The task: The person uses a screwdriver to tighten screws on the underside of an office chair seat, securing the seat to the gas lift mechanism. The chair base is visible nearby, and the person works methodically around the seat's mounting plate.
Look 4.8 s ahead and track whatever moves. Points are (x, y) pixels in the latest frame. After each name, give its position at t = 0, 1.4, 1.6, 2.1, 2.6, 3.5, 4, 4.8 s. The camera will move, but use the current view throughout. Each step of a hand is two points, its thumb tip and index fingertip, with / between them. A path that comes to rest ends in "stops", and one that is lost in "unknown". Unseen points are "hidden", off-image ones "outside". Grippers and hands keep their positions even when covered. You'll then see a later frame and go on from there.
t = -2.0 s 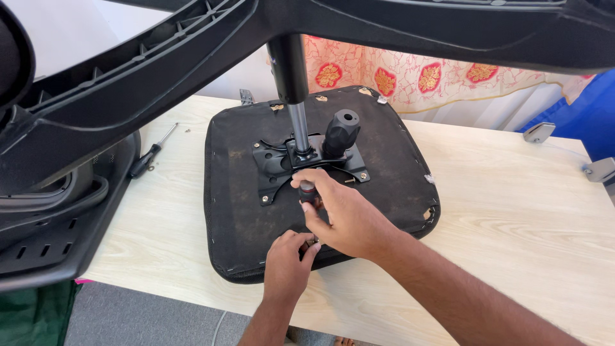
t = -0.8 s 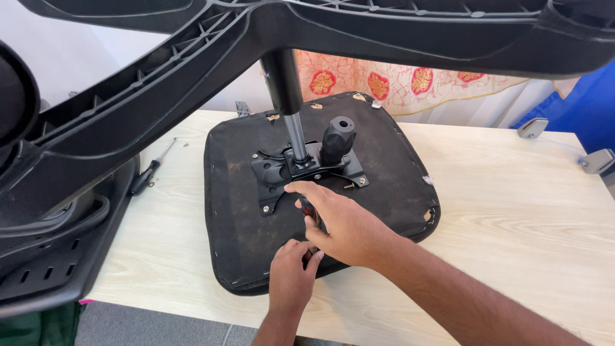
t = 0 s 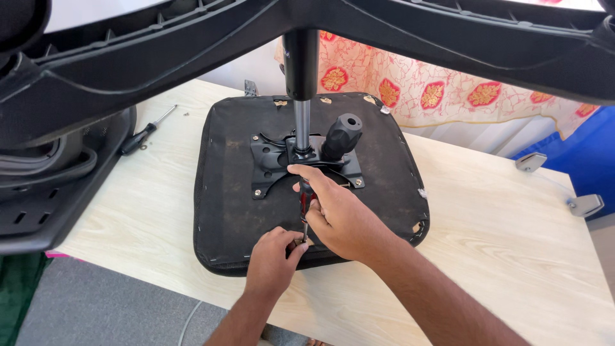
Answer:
red and black screwdriver: (306, 201) (306, 205) (303, 204) (314, 199) (308, 203) (310, 202) (339, 208) (405, 224)
right hand: (314, 209)/(294, 168) (309, 213)/(297, 178) (298, 208)/(293, 174) (299, 197)/(319, 181) (287, 207)/(311, 194) (292, 208)/(313, 191) (339, 181)/(349, 186) (443, 206)/(441, 208)

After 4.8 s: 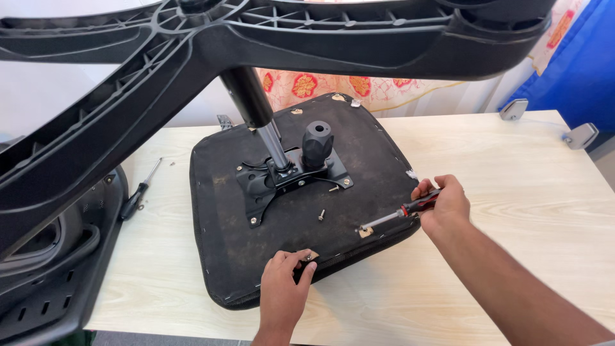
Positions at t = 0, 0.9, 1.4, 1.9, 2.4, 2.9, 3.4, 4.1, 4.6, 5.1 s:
red and black screwdriver: (407, 209) (413, 191) (456, 174) (450, 183) (394, 211) (334, 235) (325, 237) (321, 236) (316, 238) (296, 231)
right hand: (439, 181)/(438, 183) (425, 161)/(431, 160) (478, 145)/(492, 139) (465, 154)/(475, 152) (400, 183)/(408, 177) (340, 203)/(346, 201) (322, 210)/(325, 210) (317, 211)/(320, 211) (308, 215)/(311, 210) (289, 239)/(278, 207)

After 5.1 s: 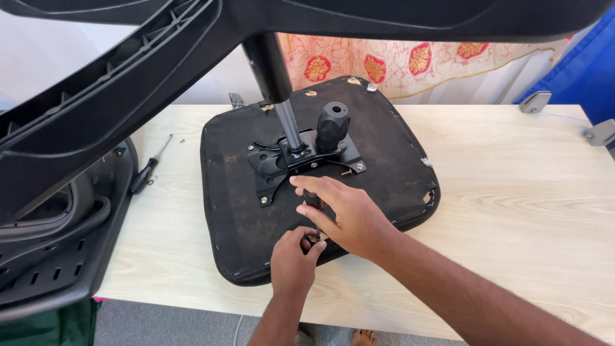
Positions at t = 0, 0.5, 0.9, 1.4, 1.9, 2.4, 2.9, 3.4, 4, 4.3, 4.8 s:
red and black screwdriver: (313, 204) (313, 199) (311, 207) (307, 204) (301, 212) (303, 213) (313, 205) (307, 213) (307, 206) (306, 209) (308, 212)
right hand: (306, 212)/(296, 181) (307, 210)/(303, 178) (316, 220)/(300, 190) (301, 217)/(295, 191) (290, 223)/(308, 204) (307, 228)/(283, 193) (302, 209)/(292, 181) (298, 221)/(291, 195) (297, 215)/(293, 181) (302, 213)/(290, 179) (302, 216)/(288, 189)

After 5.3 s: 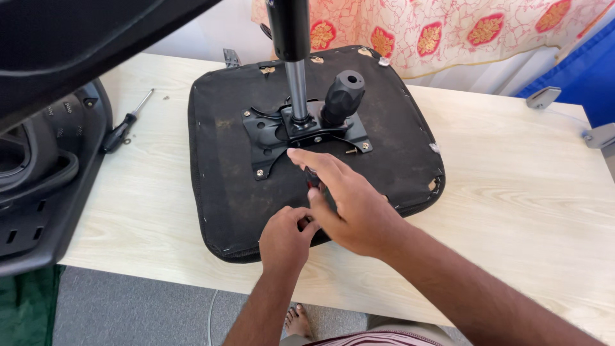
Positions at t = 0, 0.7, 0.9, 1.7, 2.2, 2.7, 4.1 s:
red and black screwdriver: (313, 183) (326, 179) (325, 182) (316, 179) stops
right hand: (307, 195)/(291, 154) (315, 182)/(303, 151) (308, 190)/(304, 160) (307, 186)/(297, 143) (303, 195)/(296, 150) (308, 191)/(293, 146) (311, 192)/(303, 148)

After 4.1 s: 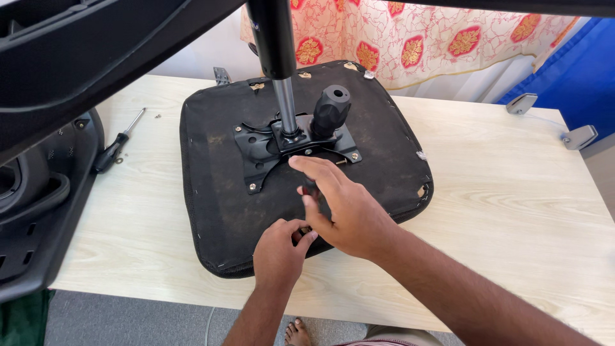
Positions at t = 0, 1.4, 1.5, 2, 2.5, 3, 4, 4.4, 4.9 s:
right hand: (306, 203)/(296, 160) (302, 201)/(290, 165) (297, 201)/(293, 163) (298, 204)/(285, 170) (298, 199)/(292, 166) (298, 200)/(283, 164) (304, 199)/(291, 167) (295, 202)/(287, 171) (300, 202)/(290, 164)

